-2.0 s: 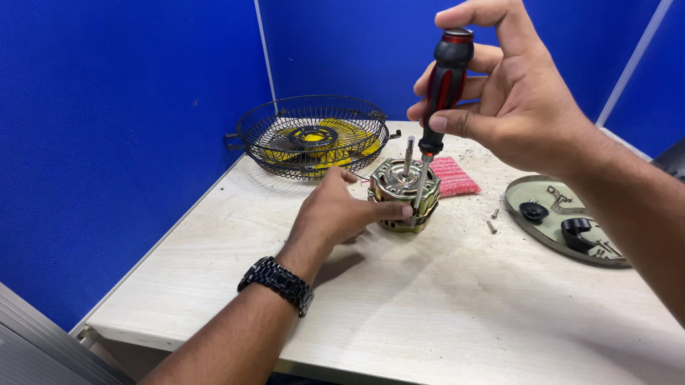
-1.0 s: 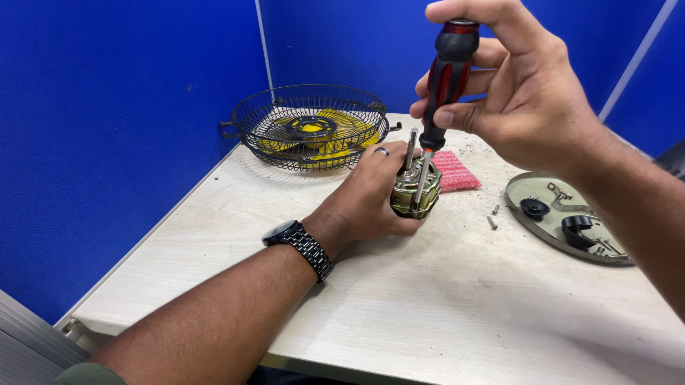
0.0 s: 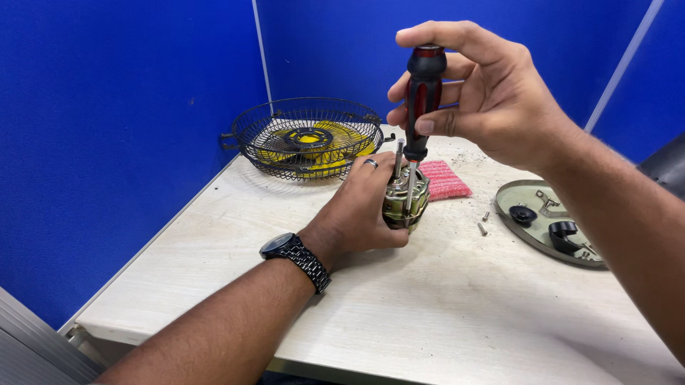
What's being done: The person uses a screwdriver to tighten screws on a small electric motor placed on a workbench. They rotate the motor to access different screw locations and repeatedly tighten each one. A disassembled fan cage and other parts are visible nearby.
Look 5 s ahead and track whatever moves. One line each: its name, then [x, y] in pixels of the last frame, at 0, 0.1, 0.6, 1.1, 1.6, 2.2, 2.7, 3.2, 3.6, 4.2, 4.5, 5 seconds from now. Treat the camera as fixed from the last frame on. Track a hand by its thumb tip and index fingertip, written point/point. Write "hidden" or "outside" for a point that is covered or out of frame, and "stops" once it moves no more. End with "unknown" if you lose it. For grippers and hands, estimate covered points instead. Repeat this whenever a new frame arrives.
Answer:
red and black screwdriver: [420, 123] [421, 124] [430, 117] [428, 119] [435, 118] [430, 119] [426, 121] [436, 114] [422, 122] [443, 110] [454, 109] [443, 108]
small metal electric motor: [401, 195] [402, 194] [398, 195] [400, 198] [399, 197] [400, 195] [400, 196] [404, 196] [395, 203] [407, 201] [415, 200] [416, 198]
left hand: [406, 237]/[402, 160] [404, 237]/[402, 162] [403, 235]/[401, 161] [405, 236]/[402, 163] [401, 237]/[398, 162] [404, 234]/[404, 168] [404, 236]/[398, 165] [412, 239]/[409, 164] [403, 232]/[402, 169] [412, 229]/[414, 170] [418, 228]/[420, 165] [418, 230]/[427, 173]
right hand: [419, 122]/[401, 42] [421, 123]/[407, 44] [419, 103]/[423, 30] [441, 113]/[425, 34] [431, 102]/[437, 28] [435, 114]/[424, 38] [420, 103]/[413, 39] [436, 112]/[426, 31] [414, 128]/[408, 59] [430, 110]/[431, 41] [442, 114]/[453, 34] [440, 116]/[433, 39]

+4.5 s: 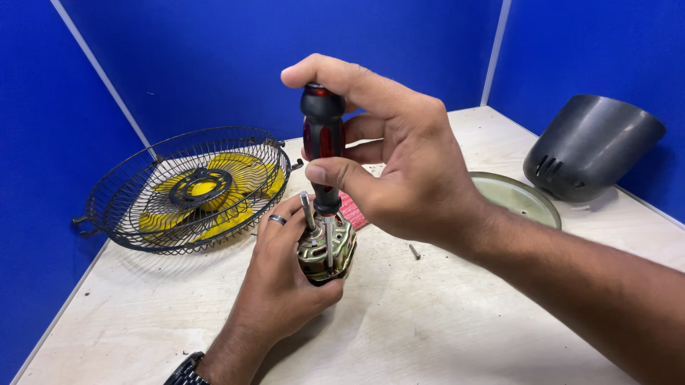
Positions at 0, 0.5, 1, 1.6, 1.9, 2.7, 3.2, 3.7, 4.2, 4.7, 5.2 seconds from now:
red and black screwdriver: [325, 171] [312, 173] [315, 174] [309, 173] [311, 175] [309, 175] [306, 182] [309, 173] [368, 99] [387, 200] [398, 187]
small metal electric motor: [324, 248] [324, 249] [324, 249] [323, 248] [325, 248] [325, 250] [323, 252] [318, 247] [301, 242] [304, 238] [299, 241]
left hand: [336, 278]/[320, 206] [335, 284]/[329, 216] [333, 281]/[327, 209] [334, 279]/[328, 208] [336, 277]/[330, 213] [334, 283]/[327, 211] [331, 291]/[324, 209] [331, 277]/[316, 206] [300, 279]/[290, 202] [281, 272]/[288, 213] [315, 287]/[289, 213]
right hand: [315, 174]/[295, 80] [314, 177]/[272, 88] [326, 180]/[286, 90] [316, 187]/[266, 99] [318, 190]/[270, 92] [313, 189]/[269, 86] [315, 201]/[283, 94] [305, 182]/[279, 77] [371, 70]/outside [369, 182]/[373, 158] [377, 172]/[375, 157]

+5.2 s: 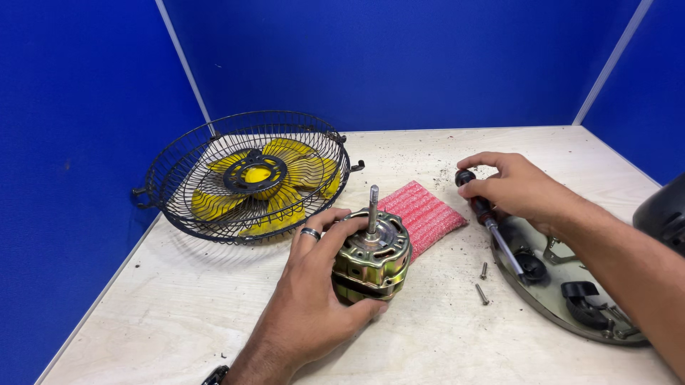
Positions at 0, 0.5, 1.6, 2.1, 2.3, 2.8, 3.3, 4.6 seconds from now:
red and black screwdriver: [485, 214] [473, 220] [467, 220] stops
small silver screw: [482, 294] [482, 294] hidden hidden [414, 257] [391, 253] [386, 262] hidden
left hand: [380, 312]/[363, 223] [374, 303]/[362, 213] [367, 305]/[349, 208] [379, 305]/[347, 207] [383, 306]/[350, 209] [387, 300]/[353, 214] [383, 289]/[352, 214] [364, 293]/[344, 216]
right hand: [461, 191]/[460, 172] [456, 201]/[460, 167] [493, 320]/[494, 305] [461, 282]/[457, 270] [425, 261]/[413, 247] [403, 254]/[401, 249] [400, 266]/[395, 258] [423, 250]/[403, 203]

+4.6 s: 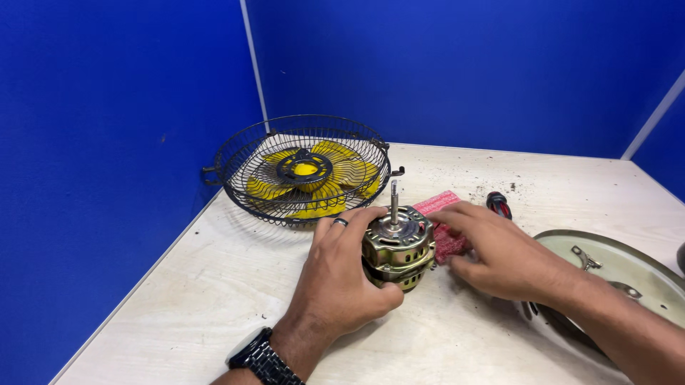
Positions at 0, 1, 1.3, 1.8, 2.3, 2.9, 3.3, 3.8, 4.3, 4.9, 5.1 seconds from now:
tiny metal nut: hidden hidden hidden hidden [414, 268] [411, 261] [407, 255] [400, 275] [393, 293] hidden hidden
left hand: [391, 286]/[378, 212] [389, 288]/[379, 214] [387, 288]/[378, 213] [393, 281]/[380, 206] [407, 279]/[383, 255] [408, 271]/[409, 257] [402, 262]/[402, 254] [383, 249]/[387, 249] [387, 294]/[368, 269] [385, 275]/[353, 242] [380, 264]/[352, 239]
right hand: [451, 256]/[434, 209] [436, 267]/[434, 251] [435, 267]/[432, 255] [463, 267]/[465, 265] [423, 270]/[419, 267] [422, 270]/[423, 252] [422, 271]/[419, 249] [433, 254]/[425, 236] [418, 264]/[415, 225] [412, 256]/[411, 231] [412, 256]/[413, 231]

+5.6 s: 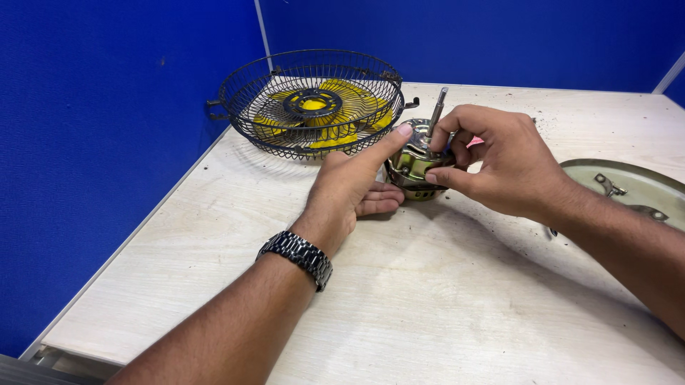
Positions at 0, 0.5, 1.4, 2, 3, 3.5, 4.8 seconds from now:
red and black screwdriver: [515, 121] [515, 121] [515, 121] [541, 136] [429, 74] [420, 86] [424, 77]
left hand: [401, 134]/[385, 166] [402, 141]/[390, 161] [402, 138]/[384, 155] [405, 140]/[388, 168] [404, 144]/[385, 156] [402, 146]/[400, 170] [399, 137]/[394, 166]
right hand: [433, 176]/[439, 152] [438, 171]/[441, 155] [497, 139]/[521, 106] [535, 102]/[545, 63] [461, 19]/[462, 9] [453, 29]/outside [467, 34]/[477, 2]

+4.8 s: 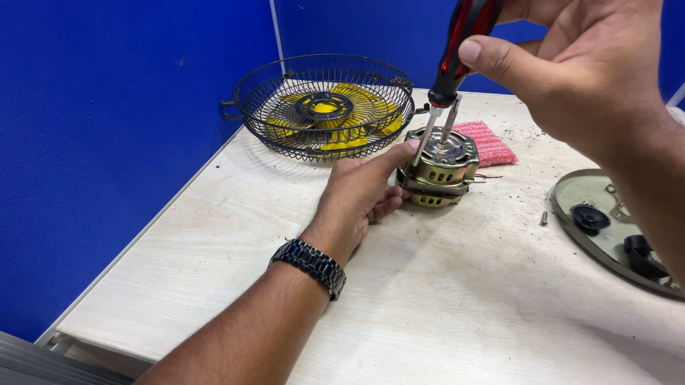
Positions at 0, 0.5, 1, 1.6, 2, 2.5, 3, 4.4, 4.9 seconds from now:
red and black screwdriver: [447, 81] [454, 78] [456, 83] [455, 84] [455, 85] [458, 85] [454, 83] [462, 72] [460, 74]
right hand: [483, 49]/[493, 20] [473, 54]/outside [477, 51]/outside [483, 53]/outside [483, 60]/outside [492, 55]/outside [493, 62]/[531, 3] [481, 55]/outside [487, 56]/outside

